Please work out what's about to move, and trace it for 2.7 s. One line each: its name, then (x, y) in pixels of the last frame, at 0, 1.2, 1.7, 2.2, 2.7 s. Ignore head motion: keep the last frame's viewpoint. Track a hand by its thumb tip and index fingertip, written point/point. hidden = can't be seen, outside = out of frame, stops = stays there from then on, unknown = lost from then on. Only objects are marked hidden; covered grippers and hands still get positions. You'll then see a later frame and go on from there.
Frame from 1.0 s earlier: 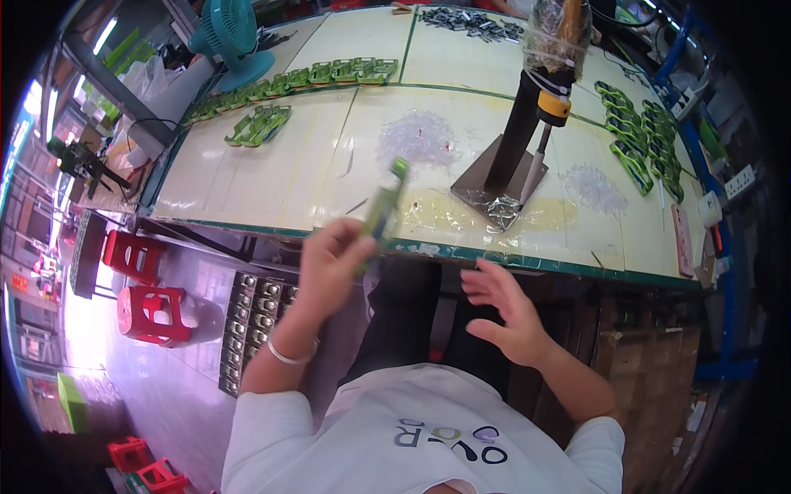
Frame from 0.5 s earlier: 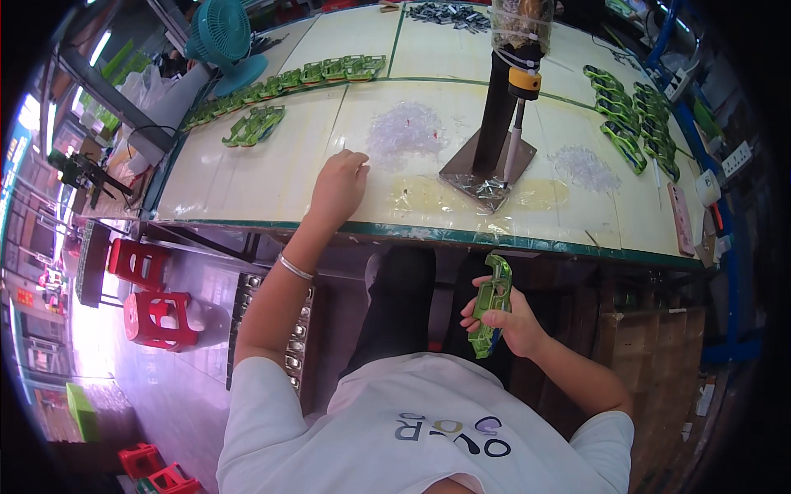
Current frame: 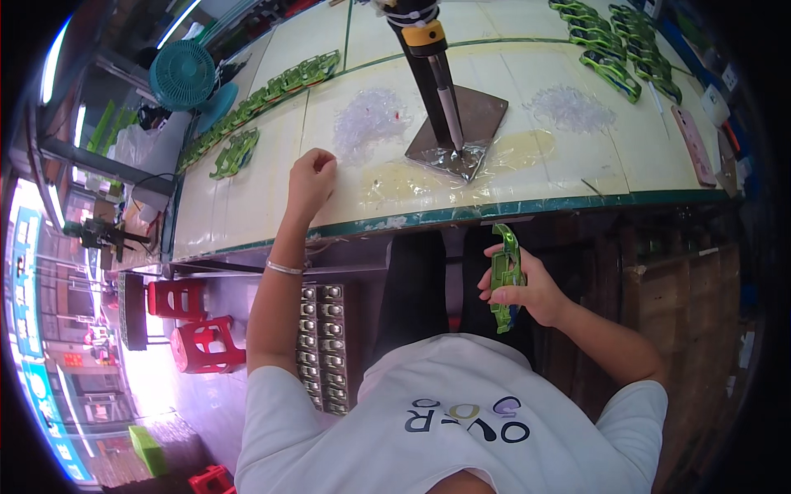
green toy car body shell: (506, 279) (505, 261) (487, 283) (465, 302) (456, 302)
left hand: (333, 162)/(334, 162) (484, 288)/(497, 252) (447, 258)/(474, 257) (432, 259)/(454, 264) (421, 258)/(443, 265)
right hand: (494, 298)/(489, 254) (502, 293)/(513, 241) (483, 305)/(498, 261) (605, 130)/(608, 131) (618, 133)/(618, 133)

